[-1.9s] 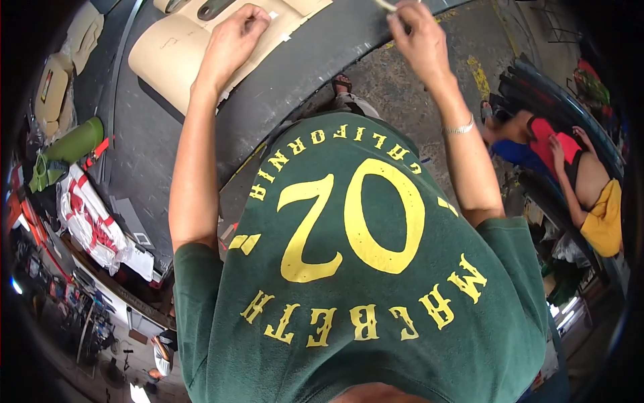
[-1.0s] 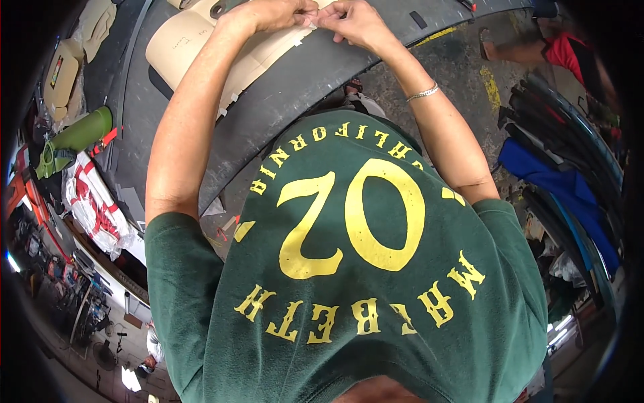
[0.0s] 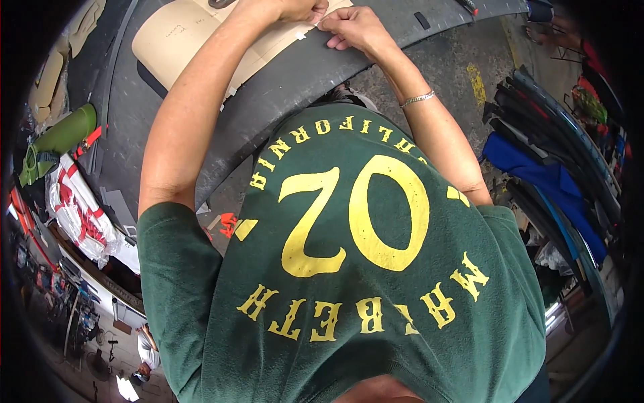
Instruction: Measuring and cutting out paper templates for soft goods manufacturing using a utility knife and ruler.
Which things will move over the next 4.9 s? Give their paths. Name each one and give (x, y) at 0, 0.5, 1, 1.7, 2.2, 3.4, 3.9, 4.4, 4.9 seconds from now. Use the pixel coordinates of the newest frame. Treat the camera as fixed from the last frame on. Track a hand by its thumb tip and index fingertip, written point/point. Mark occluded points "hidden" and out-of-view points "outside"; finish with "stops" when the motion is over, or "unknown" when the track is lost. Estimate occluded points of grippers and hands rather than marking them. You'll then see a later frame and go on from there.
folded brown paper template with tape tabs: (221, 38) (215, 39) (228, 46) (233, 32) (229, 25) (275, 26) (364, 24) (365, 37) (387, 46)
left hand: (313, 17)/(310, 16) (310, 15)/(304, 7) (212, 7)/(199, 2) (146, 26)/(148, 29) (190, 35)/(170, 31) (223, 62)/(212, 24) outside outside (274, 10)/outside
right hand: (321, 21)/(326, 30) (324, 24)/(332, 32) (310, 23)/(310, 20) outside outside outside outside outside outside

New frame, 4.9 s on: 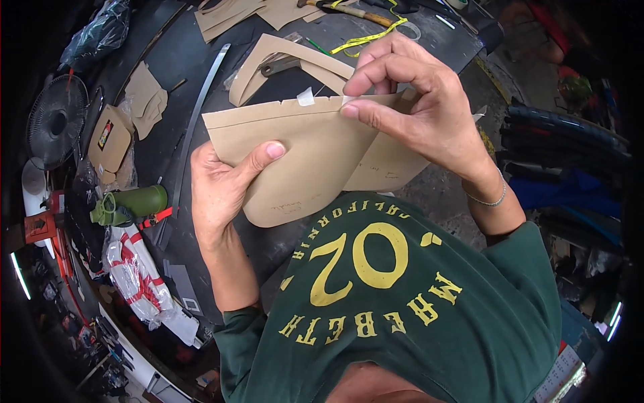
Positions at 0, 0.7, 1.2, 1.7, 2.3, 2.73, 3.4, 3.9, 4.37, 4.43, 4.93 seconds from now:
folded brown paper template with tape tabs: (332, 153) (322, 160) (318, 164) (330, 149) (345, 151) (343, 145) (350, 146) (351, 146) (357, 141) stops
left hand: (285, 148)/(275, 125) (301, 144)/(290, 122) (303, 150)/(292, 129) (289, 130)/(282, 114) (354, 122)/(355, 89) (366, 113)/(359, 103) (372, 118)/(368, 108) (371, 119)/(366, 108) (383, 113)/(376, 99) (385, 114)/(377, 103) (387, 119)/(381, 110)
right hand: (355, 113)/(359, 93) (347, 120)/(348, 98) (345, 117)/(337, 99) (355, 120)/(359, 72) (380, 124)/(368, 93) (388, 115)/(389, 101) (392, 118)/(391, 107) (397, 121)/(401, 105) (406, 121)/(406, 110) stops

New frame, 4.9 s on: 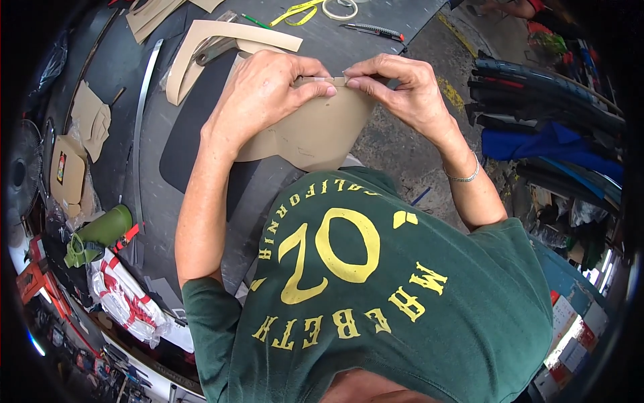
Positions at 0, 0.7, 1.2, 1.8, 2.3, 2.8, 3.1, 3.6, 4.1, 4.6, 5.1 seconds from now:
folded brown paper template with tape tabs: (307, 121) (302, 120) (311, 104) (204, 163) (221, 166) (218, 160) (238, 128) (284, 111) (280, 116) (265, 120) (275, 166)
black fabric panel with rounded corners: (191, 136) (191, 136) (191, 136) (191, 136) (191, 136) (191, 136) (191, 136) (152, 194) (161, 188) (110, 263) (240, 130)
U-shaped brown paper template: (199, 31) (199, 31) (199, 31) (199, 31) (199, 31) (196, 48) (196, 59) stops
flat dark metal weight: (215, 51) (215, 51) (215, 51) (215, 51) (204, 70) (209, 49) hidden hidden hidden hidden hidden
left hand: (333, 90)/(326, 80) (344, 103)/(332, 92) (282, 100)/(269, 83) (180, 198)/(173, 198) (189, 200)/(187, 197) (191, 202)/(191, 198) (223, 183)/(225, 178) (175, 177)/(163, 177) (180, 187)/(170, 191) (50, 251)/(49, 237) (203, 128)/(188, 120)
right hand: (359, 85)/(354, 72) (365, 96)/(371, 89) (368, 63)/(358, 20) (245, 93)/(247, 95) (236, 69)/(230, 52) (259, 86)/(282, 90) (287, 104)/(289, 99) (350, 88)/(347, 78) (349, 89)/(346, 80) (320, 84)/(320, 73) (336, 68)/(325, 80)

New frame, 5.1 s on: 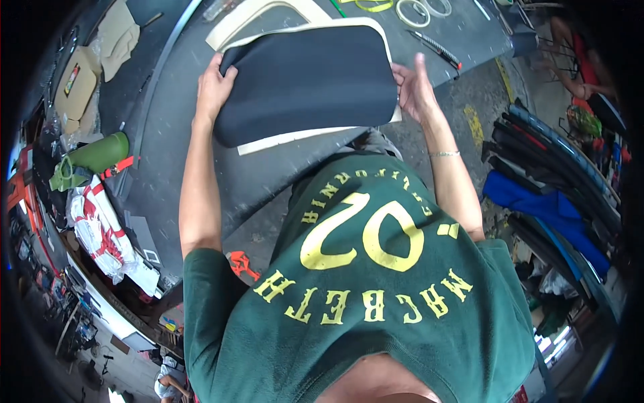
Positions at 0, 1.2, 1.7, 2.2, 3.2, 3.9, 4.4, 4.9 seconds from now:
folded brown paper template with tape tabs: (307, 131) (357, 136) (378, 126) (415, 111) hidden (568, 57) (552, 20) hidden
black fabric panel with rounded corners: (307, 86) (301, 81) (328, 89) (318, 81) (462, 5) (524, 16) (520, 6) (512, 3)
wide tape roll with green core: outside outside outside outside outside (576, 51) (509, 14) (518, 14)
left hand: (241, 70)/(224, 57) (227, 74)/(231, 71) (90, 138)/(66, 164) (148, 126)/(142, 108) (412, 16)/(384, 11) outside outside (297, 14)/(288, 14)
right hand: (402, 60)/(384, 65) (402, 65)/(411, 59) (406, 74)/(415, 60) (389, 72)/(386, 63) (518, 14)/(516, 6) (574, 57)/(572, 55) (514, 25)/(515, 20) (502, 1)/outside

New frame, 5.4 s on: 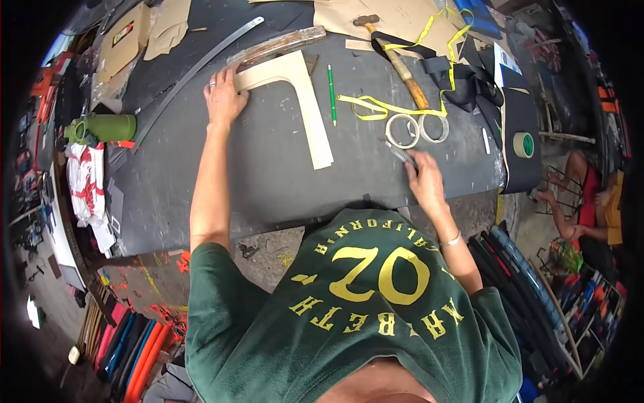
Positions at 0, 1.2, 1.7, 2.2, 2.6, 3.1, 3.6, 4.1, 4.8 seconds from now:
U-shaped brown paper template: (294, 69) (300, 54) (364, 72) (317, 26) stops
U-shaped black fabric strip: (448, 76) (448, 76) (448, 76) (448, 76) (448, 76) (435, 74) (464, 46) (525, 20) outside
yellow measuring tape: (402, 109) (402, 109) (402, 109) (402, 109) (402, 109) (402, 109) (402, 109) (402, 109) (420, 63)
thin translucent tape roll: (434, 127) (434, 127) (434, 127) (434, 127) (434, 127) (434, 127) (459, 120) (461, 120) (468, 126)
left hand: (244, 90)/(240, 64) (297, 55)/(298, 53) (306, 117)/(319, 117) (265, 21)/(270, 15) (409, 40)/(412, 38) (411, 54)/(417, 43) outside unknown
right hand: (412, 168)/(413, 154) (331, 65)/(334, 43) (399, 58)/(392, 61) (362, 75)/(364, 78) (446, 128)/(442, 125) (411, 161)/(407, 150) (431, 144)/(429, 134) (431, 144)/(431, 135) (477, 58)/(474, 54)

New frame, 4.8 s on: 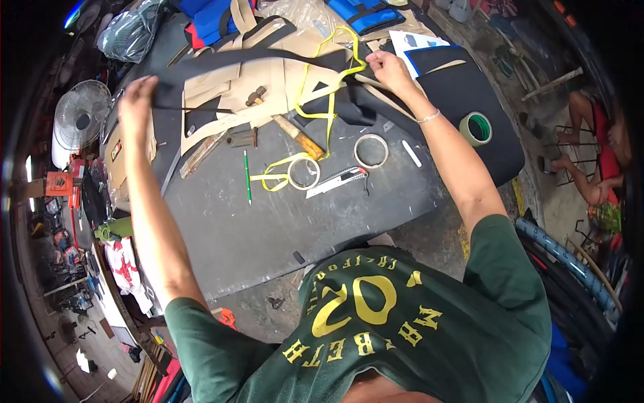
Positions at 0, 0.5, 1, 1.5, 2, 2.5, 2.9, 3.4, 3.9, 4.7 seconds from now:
utility knife: (337, 181) (337, 181) (337, 181) (337, 181) (337, 181) (337, 181) (337, 181) (328, 183) (393, 121) (275, 119)
U-shaped black fabric strip: (241, 58) (127, 140) (190, 159) (229, 145) (253, 147) (224, 160) (295, 225) (295, 230) (303, 228) (299, 240)
yellow measuring tape: (327, 101) (294, 116) (288, 125) (294, 155) stops
left hand: (155, 83)/(153, 81) (61, 159)/(66, 148) (162, 131)/(158, 128) (218, 106)/(227, 96) (263, 168)/(268, 153) (177, 198)/(178, 185) (230, 252)/(236, 242) (237, 258)/(237, 243) (274, 255)/(273, 241) (181, 150)/(189, 149)
right hand: (371, 63)/(369, 60) (338, 66)/(336, 63) (244, 80)/(237, 68) (210, 122)/(206, 100) (224, 78)/(206, 79) (315, 109)/(310, 106) (377, 186)/(370, 184) (350, 180)/(334, 166) (402, 113)/(418, 108) (269, 104)/(274, 106)

